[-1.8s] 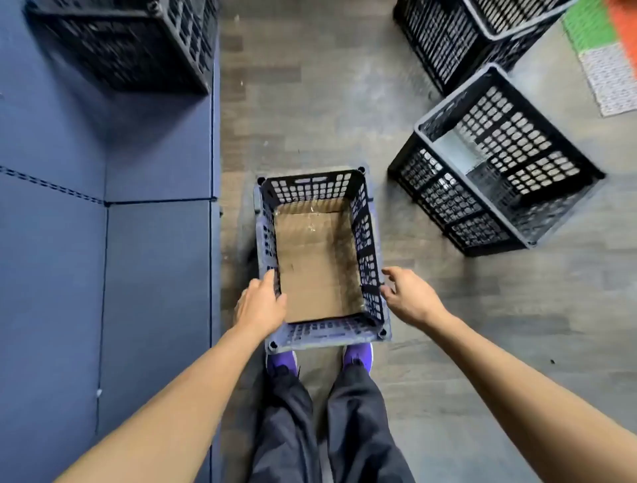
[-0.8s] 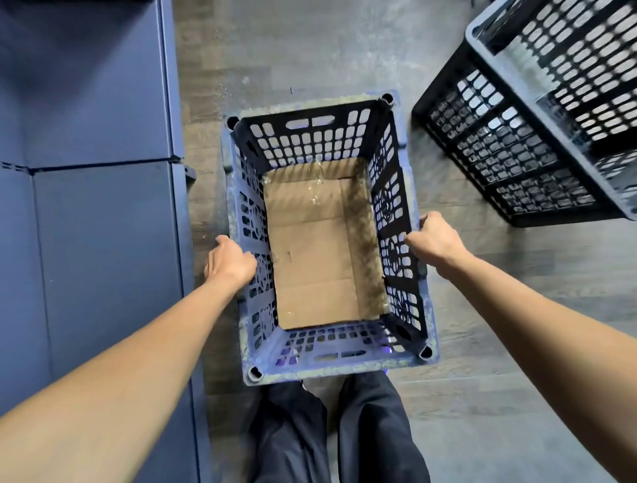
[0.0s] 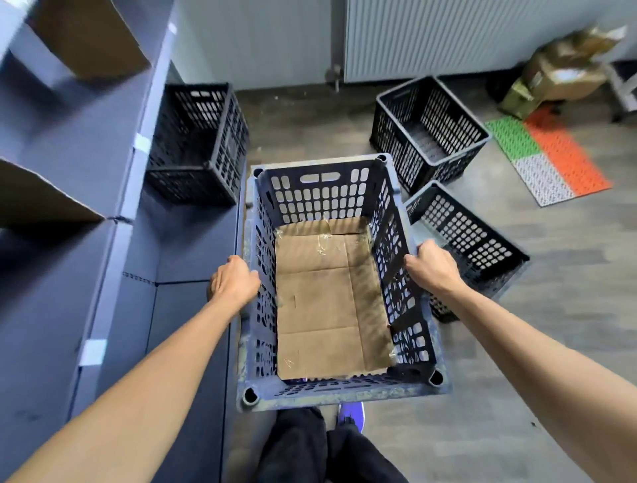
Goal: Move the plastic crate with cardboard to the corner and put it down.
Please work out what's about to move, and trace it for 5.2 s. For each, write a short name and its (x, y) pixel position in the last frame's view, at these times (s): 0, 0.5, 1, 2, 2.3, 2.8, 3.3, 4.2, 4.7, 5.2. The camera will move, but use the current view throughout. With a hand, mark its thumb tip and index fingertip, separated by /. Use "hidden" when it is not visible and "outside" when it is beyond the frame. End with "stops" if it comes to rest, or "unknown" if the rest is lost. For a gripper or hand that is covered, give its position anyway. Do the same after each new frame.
dark blue plastic crate lined with cardboard: (333, 289) (303, 215) (278, 161) (286, 49) (272, 23) outside outside outside outside (271, 14)
left hand: (248, 272)/(235, 272) (211, 179)/(198, 183) (189, 116)/(174, 124) (209, 14)/(197, 9) outside outside outside outside outside (255, 37)/(258, 34)
right hand: (413, 258)/(419, 264) (405, 180)/(404, 180) (379, 118)/(378, 117) (359, 5)/(368, 12) outside outside outside outside outside outside

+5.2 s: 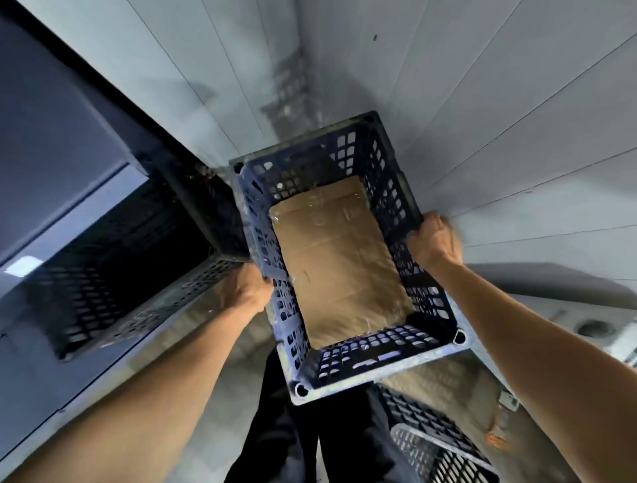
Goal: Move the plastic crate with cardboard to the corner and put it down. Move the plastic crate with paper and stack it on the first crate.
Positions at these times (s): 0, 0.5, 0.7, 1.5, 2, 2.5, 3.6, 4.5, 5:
dark blue plastic crate lined with cardboard: (340, 259) (346, 256) (347, 254) (344, 247) (351, 238) (354, 235) (356, 235) (353, 220) (353, 220)
left hand: (269, 279)/(262, 296) (294, 271)/(293, 279) (305, 268)/(302, 276) (324, 278)/(313, 265) (329, 281)/(330, 268) (328, 285)/(329, 275) (339, 294)/(338, 282) (362, 364)/(366, 346) (320, 467)/(336, 449)
right hand: (415, 234)/(424, 222) (395, 231)/(401, 220) (390, 230)/(397, 219) (383, 255)/(385, 239) (353, 286)/(358, 276) (342, 317)/(343, 293) (359, 323)/(362, 305) (383, 385)/(392, 370) outside/(334, 478)

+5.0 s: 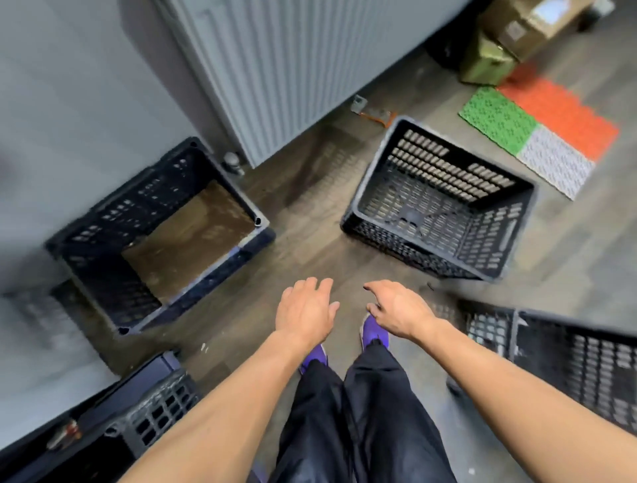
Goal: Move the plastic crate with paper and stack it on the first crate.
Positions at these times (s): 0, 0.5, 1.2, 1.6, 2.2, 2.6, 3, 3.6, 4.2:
dark gray plastic crate with a sheet of paper: (557, 364) (557, 364) (557, 364) (557, 364) (551, 362) (539, 356) (541, 358) (547, 402) (584, 438)
left hand: (337, 299)/(328, 280) (472, 376)/(465, 346) outside/(594, 458) (544, 454)/(539, 435) (544, 429)/(545, 424) (512, 408)/(522, 402) (514, 409)/(521, 404) (546, 434)/(536, 424) outside
right hand: (369, 302)/(366, 282) (494, 376)/(490, 351) outside/(606, 468) (572, 464)/(571, 439) (582, 445)/(574, 433) (559, 438)/(549, 418) (570, 438)/(553, 423) (588, 466)/(578, 457) outside

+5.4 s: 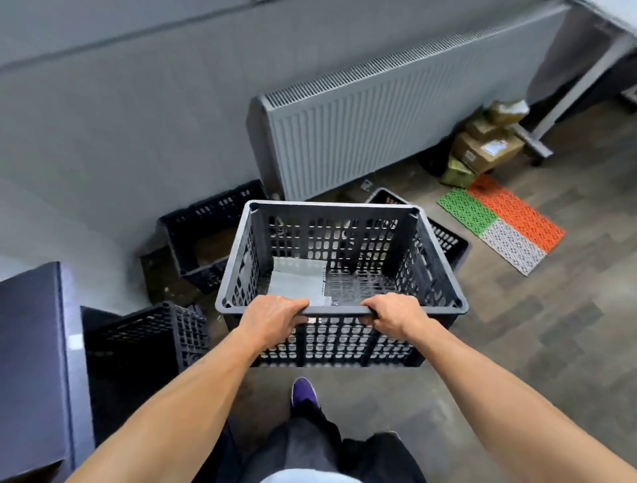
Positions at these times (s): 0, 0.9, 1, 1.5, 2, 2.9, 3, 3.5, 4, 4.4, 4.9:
dark gray plastic crate with a sheet of paper: (340, 277) (252, 205) (246, 199) (213, 185) (179, 176) (186, 185) (187, 185) (192, 191) (195, 193) (200, 192) (206, 193)
left hand: (310, 314)/(298, 311) (236, 246)/(229, 245) (232, 244)/(225, 241) (201, 227)/(194, 226) (173, 214)/(166, 213) (179, 237)/(182, 228) (180, 236)/(183, 228) (189, 236)/(190, 230) (213, 222)/(212, 221) (234, 215)/(235, 216) (242, 216)/(241, 216)
right hand: (363, 315)/(362, 316) (285, 224)/(288, 223) (278, 219)/(281, 217) (246, 202)/(250, 204) (208, 196)/(213, 194) (223, 210)/(219, 211) (224, 211)/(219, 211) (234, 220)/(228, 216) (251, 209)/(247, 208) (268, 204)/(259, 204) (270, 207)/(264, 208)

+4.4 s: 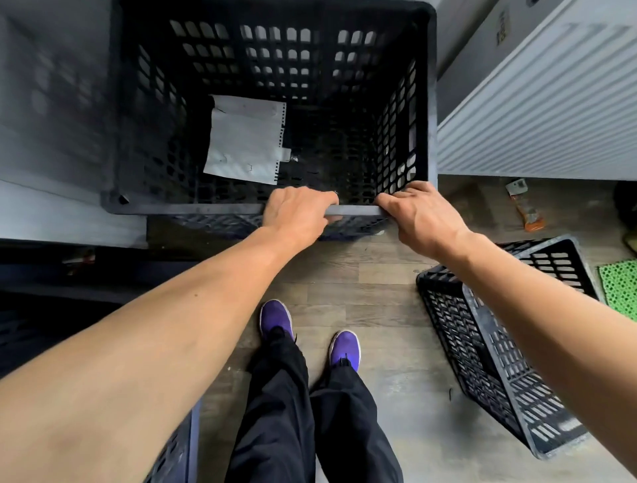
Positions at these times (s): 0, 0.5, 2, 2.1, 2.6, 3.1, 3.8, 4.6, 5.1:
dark gray plastic crate with a sheet of paper: (284, 119) (284, 125) (299, 132) (300, 133) (298, 131) (298, 130) (287, 132) (288, 132) (294, 127)
left hand: (330, 209)/(329, 208) (344, 218)/(341, 213) (174, 217)/(176, 217) (179, 220)/(183, 222) (180, 223)/(184, 223) (233, 229)/(231, 215) (313, 213)/(329, 213) (325, 218)/(329, 210) (310, 216)/(314, 205)
right hand: (407, 221)/(391, 212) (406, 226)/(394, 219) (249, 218)/(263, 211) (251, 222)/(263, 213) (253, 222)/(269, 215) (327, 224)/(333, 218) (369, 220)/(370, 211) stops

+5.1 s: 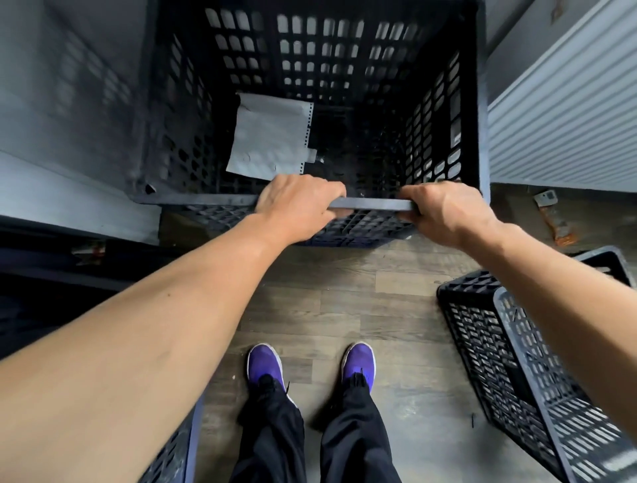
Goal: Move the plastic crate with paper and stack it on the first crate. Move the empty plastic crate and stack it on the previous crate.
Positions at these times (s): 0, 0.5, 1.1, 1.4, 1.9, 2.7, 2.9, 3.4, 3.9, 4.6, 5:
dark gray plastic crate with a sheet of paper: (318, 119) (309, 115) (301, 109) (220, 133) stops
empty black plastic crate: (547, 368) (547, 368) (547, 368) (547, 368) (547, 368) (547, 368) (547, 368) (556, 352) (566, 354) (623, 414) outside
left hand: (337, 203)/(341, 192) (212, 209)/(206, 195) (247, 204)/(246, 180) (356, 231)/(360, 194) (541, 369)/(552, 337) (559, 414)/(572, 393) (544, 391)/(560, 376) (512, 365)/(517, 361) (532, 357)/(531, 364) outside outside
right hand: (404, 212)/(404, 207) (277, 202)/(304, 204) (304, 221)/(313, 191) (389, 245)/(387, 205) (571, 397)/(560, 366) (598, 454)/(592, 431) (579, 445)/(575, 424) (531, 412)/(532, 396) (555, 421)/(549, 402) outside outside

